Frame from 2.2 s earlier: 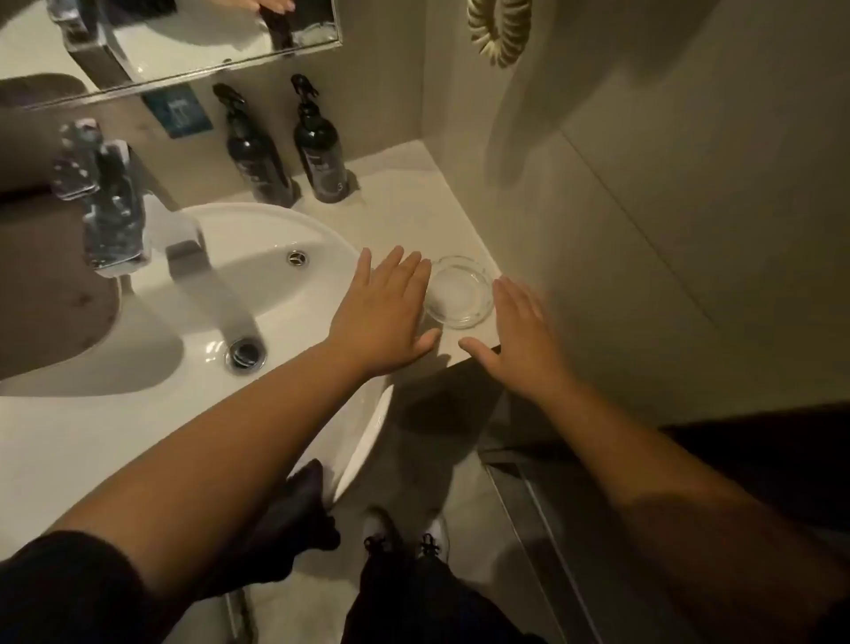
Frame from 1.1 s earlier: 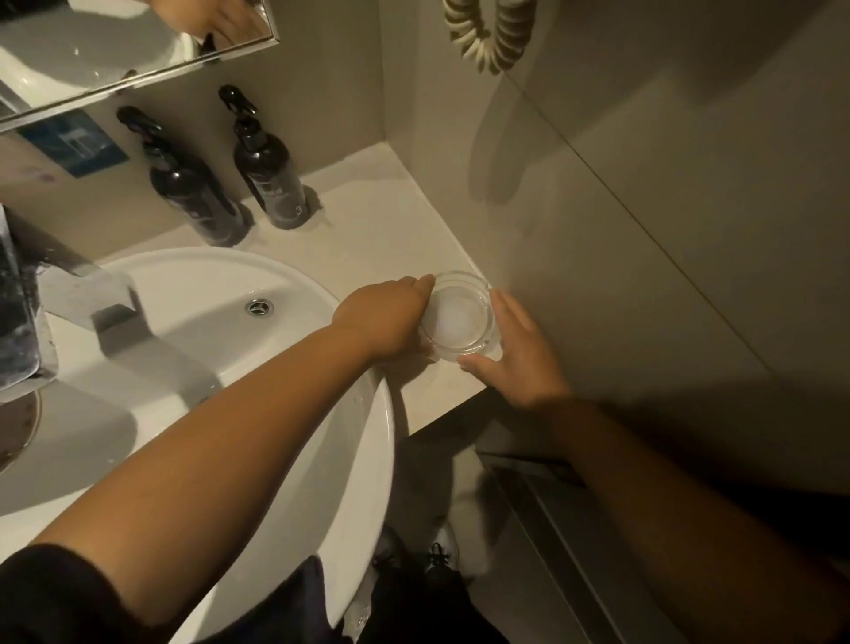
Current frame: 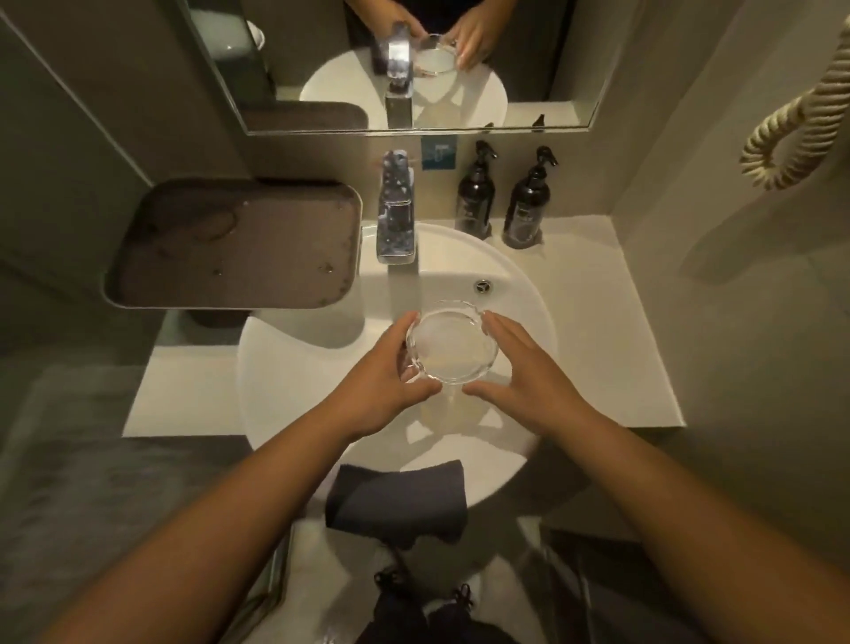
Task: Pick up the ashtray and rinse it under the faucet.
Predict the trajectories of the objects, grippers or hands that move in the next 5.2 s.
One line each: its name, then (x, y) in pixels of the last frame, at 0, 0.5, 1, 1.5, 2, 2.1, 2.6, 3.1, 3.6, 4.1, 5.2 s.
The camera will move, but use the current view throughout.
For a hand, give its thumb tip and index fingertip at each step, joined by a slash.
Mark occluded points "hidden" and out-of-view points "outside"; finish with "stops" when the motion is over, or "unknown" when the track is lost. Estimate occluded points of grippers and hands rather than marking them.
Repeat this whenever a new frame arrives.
clear glass ashtray: (452, 343) (377, 338) (396, 325) (414, 315) (404, 319) (404, 320) (420, 323) (414, 325) (416, 328) (404, 326) (408, 321)
left hand: (448, 379)/(435, 310) (348, 320)/(357, 307) (360, 303)/(369, 299) (375, 297)/(387, 290) (372, 302)/(383, 295) (386, 310)/(385, 295) (402, 373)/(402, 344) (396, 392)/(408, 361) (391, 322)/(391, 295) (379, 318)/(391, 328) (385, 322)/(400, 328)
right hand: (458, 383)/(475, 309) (383, 377)/(402, 301) (377, 223)/(376, 166) (371, 190)/(381, 188) (415, 206)/(433, 167) (430, 278)/(440, 275) (445, 321)/(429, 334) (437, 312)/(432, 324) (430, 324)/(412, 325) (422, 311)/(412, 313) (427, 317)/(415, 322)

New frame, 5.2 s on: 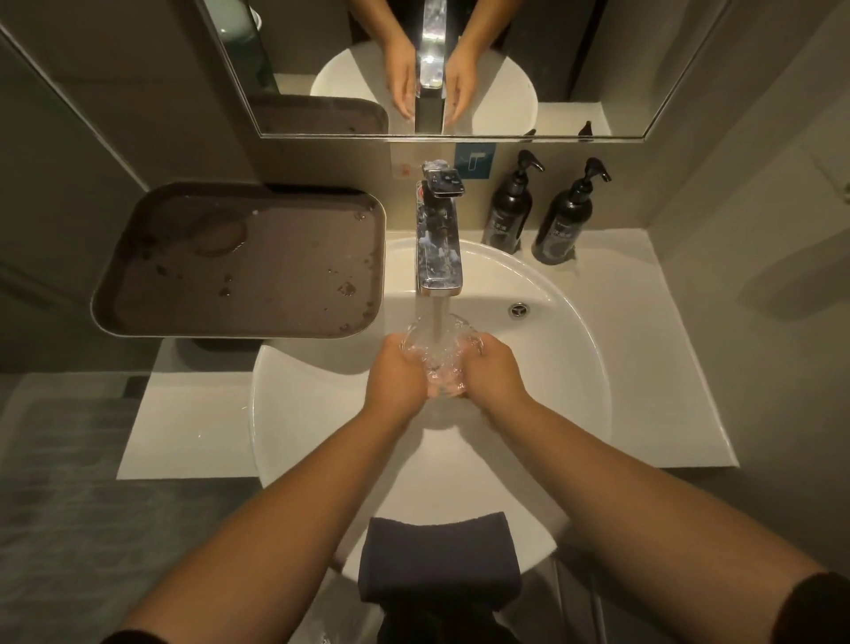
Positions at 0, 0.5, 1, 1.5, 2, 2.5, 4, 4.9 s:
chrome faucet handle: (444, 181) (444, 181) (444, 181) (444, 181) (444, 181) (444, 181) (436, 188) (430, 218)
left hand: (418, 353)/(432, 358) (415, 347)/(425, 343) (419, 325)/(449, 342) (422, 322)/(420, 307) (379, 317)/(416, 330) (429, 326)/(431, 355) (412, 323)/(438, 329) (415, 328)/(416, 347)
right hand: (462, 347)/(448, 351) (468, 341)/(459, 357) (466, 339)/(454, 330) (450, 334)/(435, 315) (420, 339)/(432, 305) (454, 317)/(447, 344) (409, 197)/(401, 171) (411, 229)/(407, 191)

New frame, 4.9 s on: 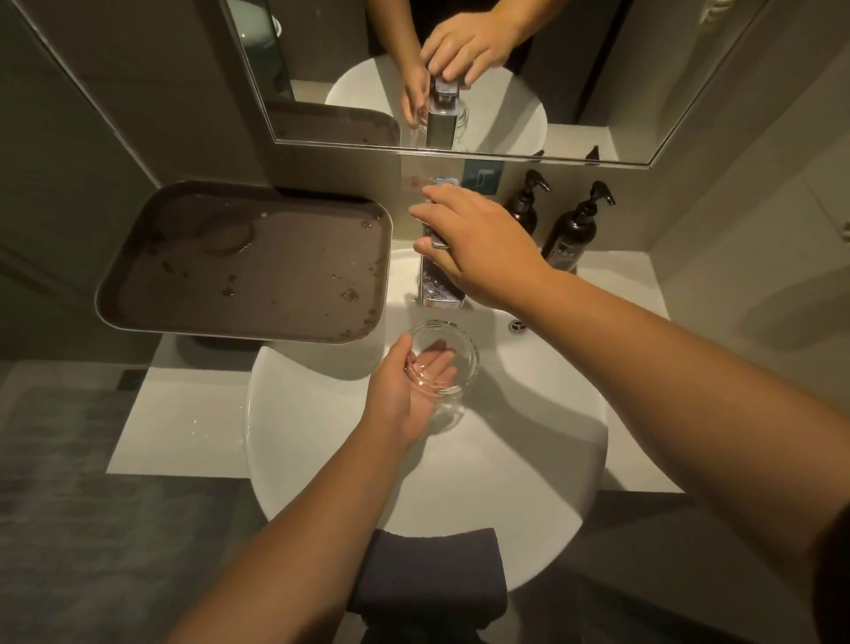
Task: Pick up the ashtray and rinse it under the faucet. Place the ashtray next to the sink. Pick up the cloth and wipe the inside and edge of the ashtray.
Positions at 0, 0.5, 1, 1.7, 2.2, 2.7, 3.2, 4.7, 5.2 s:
clear glass ashtray: (441, 357) (430, 381) (395, 434) (181, 452) (170, 425) stops
dark folded cloth: (429, 578) (429, 578) (429, 578) (429, 578) (429, 578) (429, 578) (429, 578) (394, 570) (391, 598)
chrome faucet handle: (437, 231) (445, 214) stops
left hand: (415, 338)/(416, 357) (399, 351)/(411, 363) (392, 462)/(388, 452) (106, 457)/(151, 473) (112, 434)/(118, 433) (120, 432)/(124, 426) (127, 437)/(111, 427) (384, 612)/(383, 570) (364, 629)/(370, 599)
right hand: (418, 241)/(415, 204) (464, 357)/(447, 387) (407, 395)/(402, 406) (223, 413)/(217, 397) (209, 398)/(211, 395) (214, 400)/(211, 393) (181, 385)/(202, 378) (398, 626)/(405, 577) (417, 643)/(414, 638)

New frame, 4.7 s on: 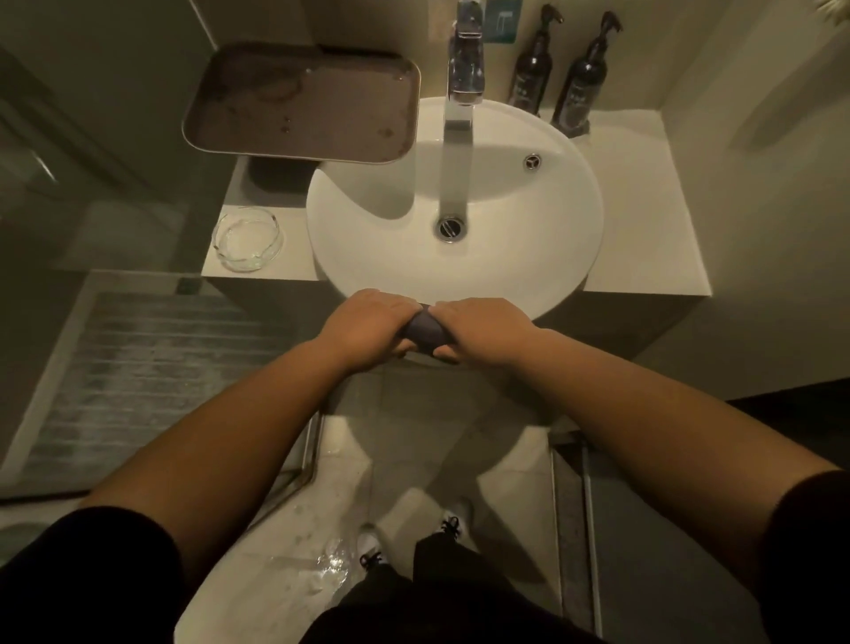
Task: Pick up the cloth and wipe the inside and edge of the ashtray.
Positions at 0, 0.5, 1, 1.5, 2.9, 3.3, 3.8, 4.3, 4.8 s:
dark folded cloth: (428, 329) (427, 320) (404, 287) (329, 230) (254, 243) (248, 243) (242, 247) (263, 244) (241, 250)
left hand: (421, 342)/(420, 321) (409, 317)/(412, 306) (348, 250)/(351, 237) (228, 231)/(232, 225) (254, 262)/(214, 251) (252, 259)/(212, 247) (247, 260)/(214, 242) stops
right hand: (431, 348)/(437, 324) (447, 327)/(444, 330) (390, 277)/(385, 275) (312, 216)/(293, 204) (274, 245)/(250, 239) (242, 246)/(245, 245) (242, 249)/(236, 254) (270, 238)/(253, 239) (229, 244)/(230, 251)

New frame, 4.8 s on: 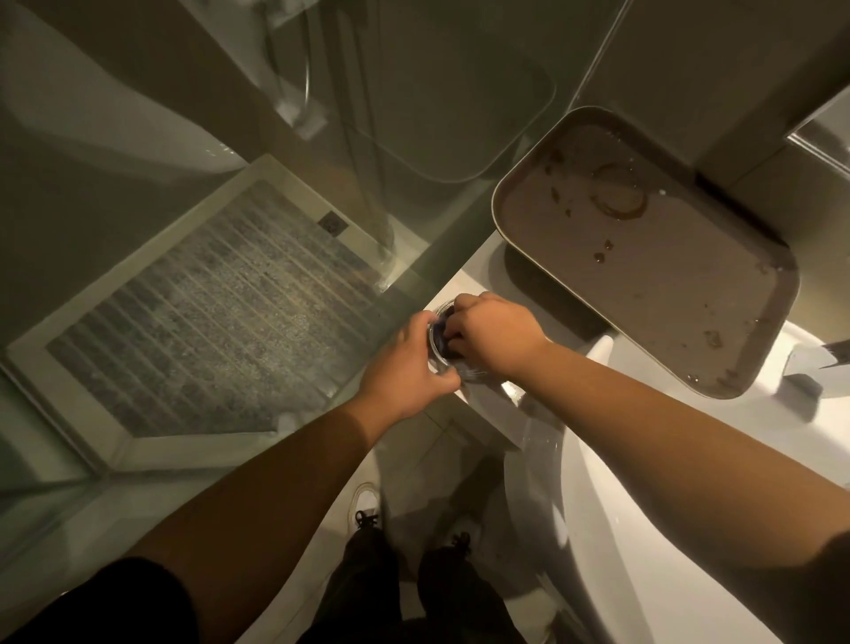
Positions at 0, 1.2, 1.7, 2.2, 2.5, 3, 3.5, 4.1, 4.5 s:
dark folded cloth: (449, 335) (469, 342) (449, 337) (463, 330) (460, 347) (444, 318) (468, 350) (469, 312) (515, 349)
left hand: (452, 369)/(435, 316) (458, 369)/(433, 313) (452, 371)/(432, 316) (457, 366)/(433, 313) (454, 367)/(432, 312) (454, 366)/(431, 312) (453, 363)/(429, 310) (457, 367)/(428, 317) (447, 334)/(418, 302)
right hand: (450, 338)/(442, 339) (496, 360)/(478, 343) (449, 340)/(443, 340) (482, 339)/(471, 327) (466, 353)/(458, 348) (446, 319)/(445, 319) (490, 370)/(469, 351) (476, 321)/(472, 306) (525, 307)/(525, 305)

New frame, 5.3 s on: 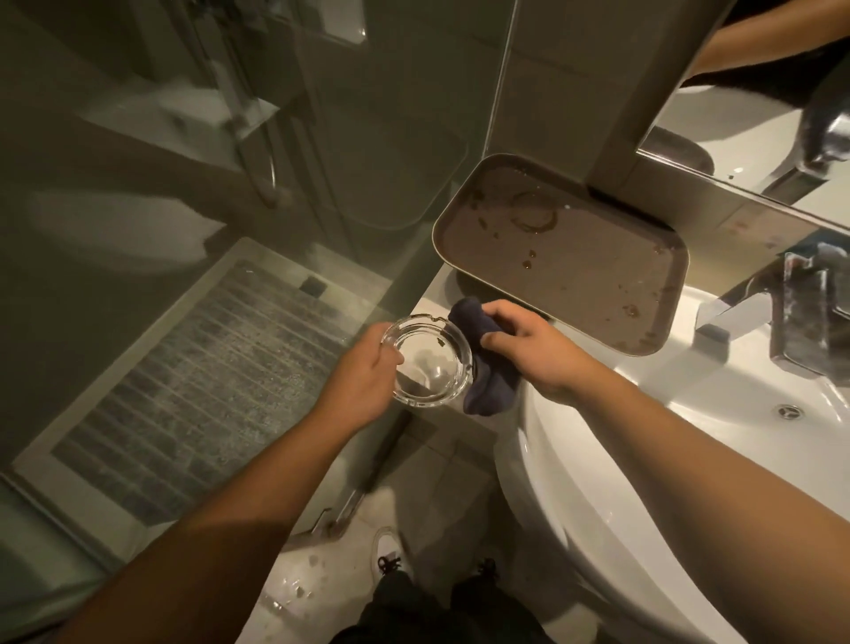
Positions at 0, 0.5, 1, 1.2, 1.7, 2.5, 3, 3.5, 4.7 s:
clear glass ashtray: (426, 360) (487, 349) (524, 336) (541, 317) (593, 329) (620, 257) (658, 308) (640, 272) (636, 248)
dark folded cloth: (487, 359) (552, 342) (589, 352) (589, 346) (659, 341) (690, 282) (758, 311) (721, 297) (705, 271)
left hand: (390, 344)/(404, 335) (460, 297)/(465, 304) (506, 279)/(501, 287) (516, 265)/(517, 265) (556, 264)/(567, 298) (560, 225)/(587, 250) (641, 222)/(629, 279) (599, 201)/(612, 246) (603, 180)/(615, 217)
right hand: (480, 340)/(465, 325) (527, 280)/(503, 269) (587, 273)/(562, 254) (621, 280)/(600, 250) (643, 267)/(632, 234) (717, 238)/(741, 196) (707, 219)/(679, 197) (749, 218)/(740, 179) (738, 190)/(713, 158)

